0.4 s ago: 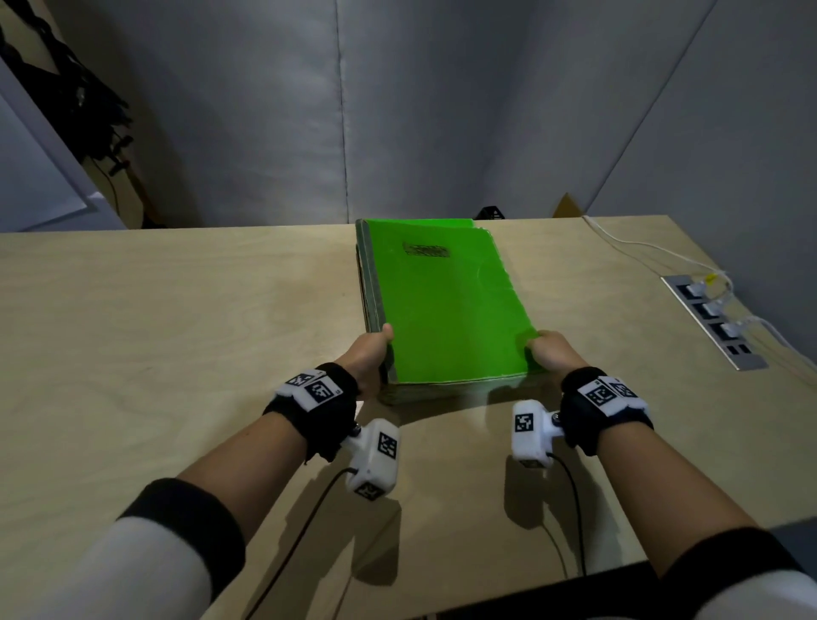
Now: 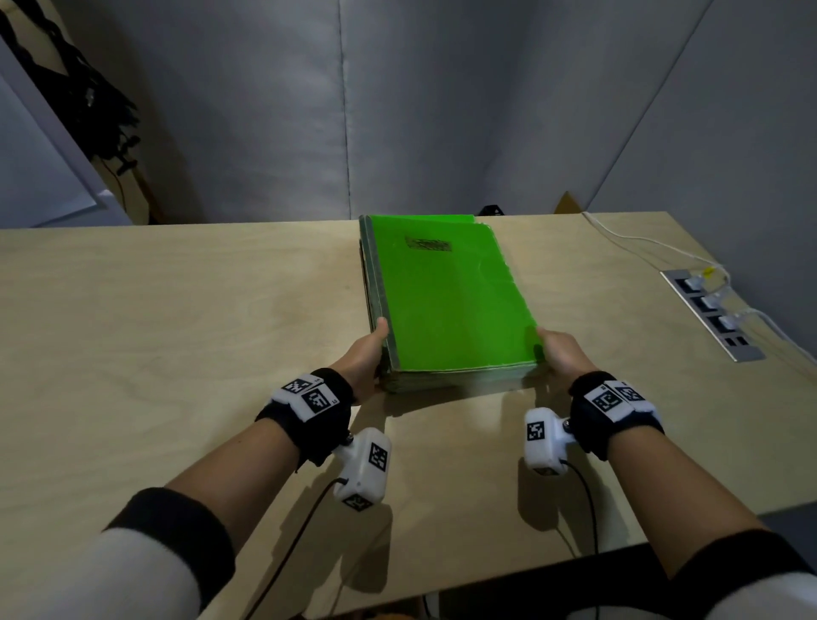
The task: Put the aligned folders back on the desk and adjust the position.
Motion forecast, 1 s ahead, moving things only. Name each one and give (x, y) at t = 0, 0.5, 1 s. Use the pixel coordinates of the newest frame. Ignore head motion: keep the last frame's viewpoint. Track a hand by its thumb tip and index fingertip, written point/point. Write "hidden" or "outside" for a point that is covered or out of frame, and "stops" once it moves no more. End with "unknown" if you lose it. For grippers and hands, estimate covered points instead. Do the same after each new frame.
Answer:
left hand: (385, 319)/(407, 347) (374, 311)/(374, 338) (380, 317)/(373, 341)
right hand: (533, 330)/(523, 346) (541, 325)/(534, 346) (528, 330)/(544, 339)

